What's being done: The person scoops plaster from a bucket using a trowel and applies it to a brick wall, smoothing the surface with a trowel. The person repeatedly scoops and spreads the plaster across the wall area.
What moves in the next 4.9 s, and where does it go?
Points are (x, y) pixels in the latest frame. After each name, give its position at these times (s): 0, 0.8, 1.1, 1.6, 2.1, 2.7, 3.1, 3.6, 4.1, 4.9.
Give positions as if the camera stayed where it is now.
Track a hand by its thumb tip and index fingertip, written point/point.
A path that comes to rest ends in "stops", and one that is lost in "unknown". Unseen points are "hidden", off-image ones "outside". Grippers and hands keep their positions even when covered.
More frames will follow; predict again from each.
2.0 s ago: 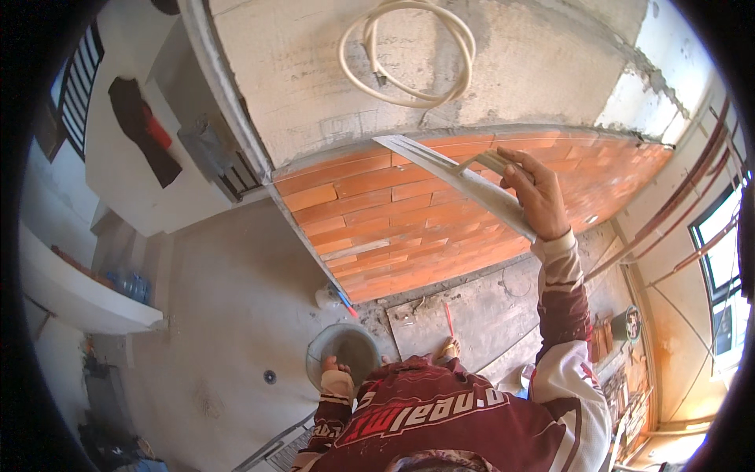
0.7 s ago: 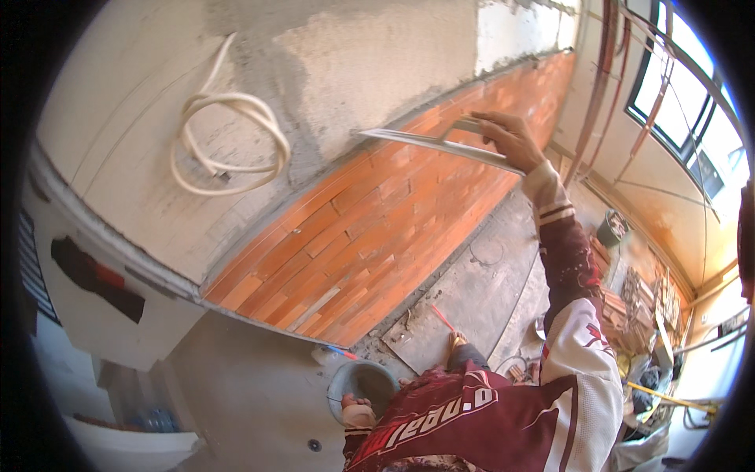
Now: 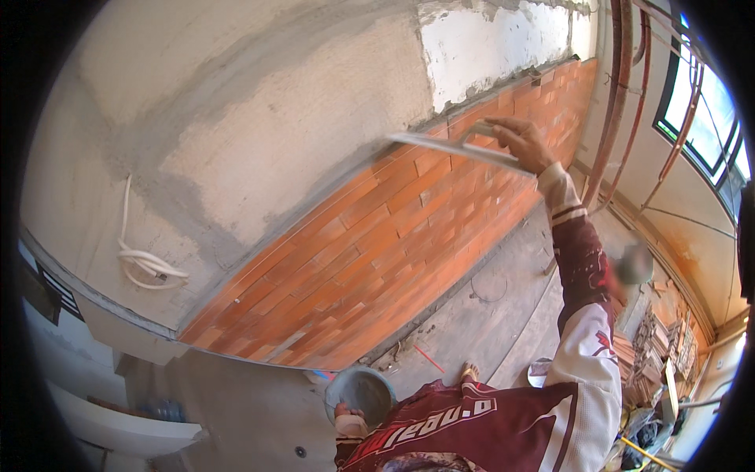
flat plastering trowel: (462, 149) (479, 139) (465, 133) (495, 127) (514, 113) (559, 148) (553, 245) (569, 240) (562, 263) (566, 256)
grey-blue plaster bucket: (360, 398) (412, 341) (423, 324) (429, 299) (436, 296) (477, 289) (506, 267) (545, 249) (556, 252) (534, 266)
left hand: (345, 399)/(348, 403) (396, 346)/(397, 350) (409, 326)/(410, 330) (415, 303)/(416, 306) (424, 297)/(426, 300) (468, 290)/(468, 295) (493, 264)/(493, 270) (526, 237)/(525, 244) (546, 238)/(544, 246) (526, 258)/(526, 264)
right hand: (496, 129)/(488, 123) (506, 121)/(496, 113) (492, 110)/(481, 109) (527, 104)/(515, 109) (545, 97)/(535, 96) (579, 144)/(567, 135) (551, 240)/(545, 237) (567, 242)/(565, 244) (565, 259)/(563, 261) (571, 258)/(566, 256)

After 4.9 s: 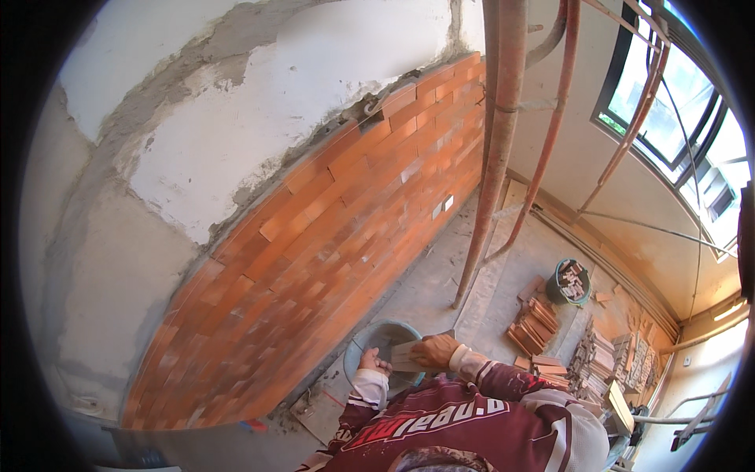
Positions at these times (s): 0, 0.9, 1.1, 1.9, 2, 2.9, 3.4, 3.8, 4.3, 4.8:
flat plastering trowel: (415, 355) (404, 311) (395, 303) (401, 304) (401, 302) (398, 311) (379, 282) (382, 172) (347, 97) (339, 77)
grey-blue plaster bucket: (385, 358) (374, 327) (376, 316) (380, 313) (380, 312) (367, 339) (358, 360) (355, 364) (357, 365) (356, 372)
left hand: (374, 349)/(373, 356) (356, 340)/(357, 347) (361, 331)/(362, 338) (367, 327)/(369, 333) (367, 329)/(369, 335) (359, 348)/(363, 354) (349, 367)/(352, 372) (344, 369)/(348, 373) (344, 372)/(348, 375) (343, 379)/(348, 384)
right hand: (420, 359)/(416, 353) (400, 312)/(397, 309) (393, 307)/(392, 306) (399, 304)/(398, 303) (399, 304)/(398, 303) (403, 304)/(395, 298) (402, 268)/(394, 258) (413, 143)/(407, 127) (331, 61)/(346, 58) (325, 44)/(336, 38)

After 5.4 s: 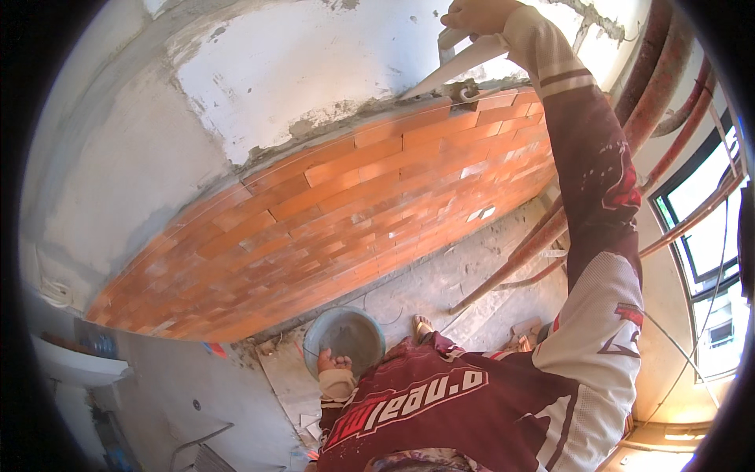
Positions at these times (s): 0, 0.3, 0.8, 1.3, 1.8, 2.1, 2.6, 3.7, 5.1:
flat plastering trowel: (458, 61) (477, 85) (485, 132) (479, 130) (460, 139) (444, 147) (426, 153) (314, 221) (359, 345)
right hand: (453, 28)/(455, 29) (501, 63)/(496, 46) (501, 120)/(499, 111) (474, 128)/(476, 112) (465, 151)/(465, 129) (456, 164)/(448, 139) (432, 177)/(422, 148) (361, 225)/(355, 195) (361, 340)/(354, 340)

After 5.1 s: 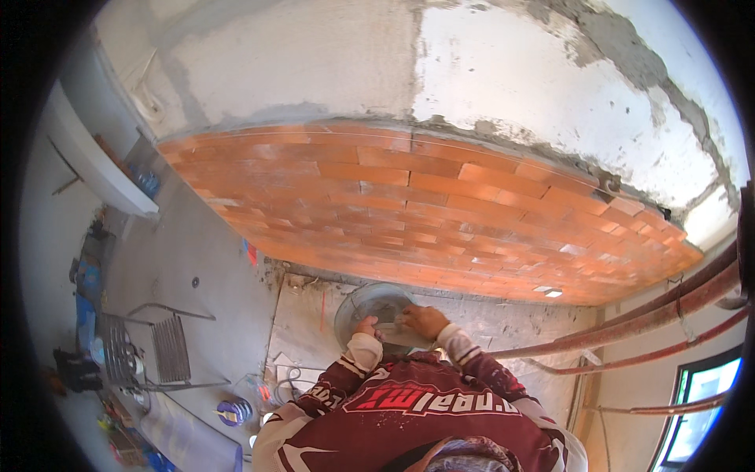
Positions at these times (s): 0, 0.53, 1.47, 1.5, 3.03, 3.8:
flat plastering trowel: (401, 329) (391, 337) (358, 339) (357, 339) (376, 356) (446, 384)
grey-blue plaster bucket: (377, 320) (357, 328) (328, 339) (326, 339) (347, 333) (450, 372)
left hand: (373, 317)/(371, 322) (361, 328)/(364, 330) (329, 340)/(333, 341) (327, 340)/(331, 341) (345, 322)/(354, 330) (363, 367)/(359, 367)
right hand: (408, 327)/(402, 322) (388, 218)/(385, 194) (333, 201)/(322, 182) (333, 198)/(322, 180) (349, 322)/(345, 338) (439, 366)/(439, 370)

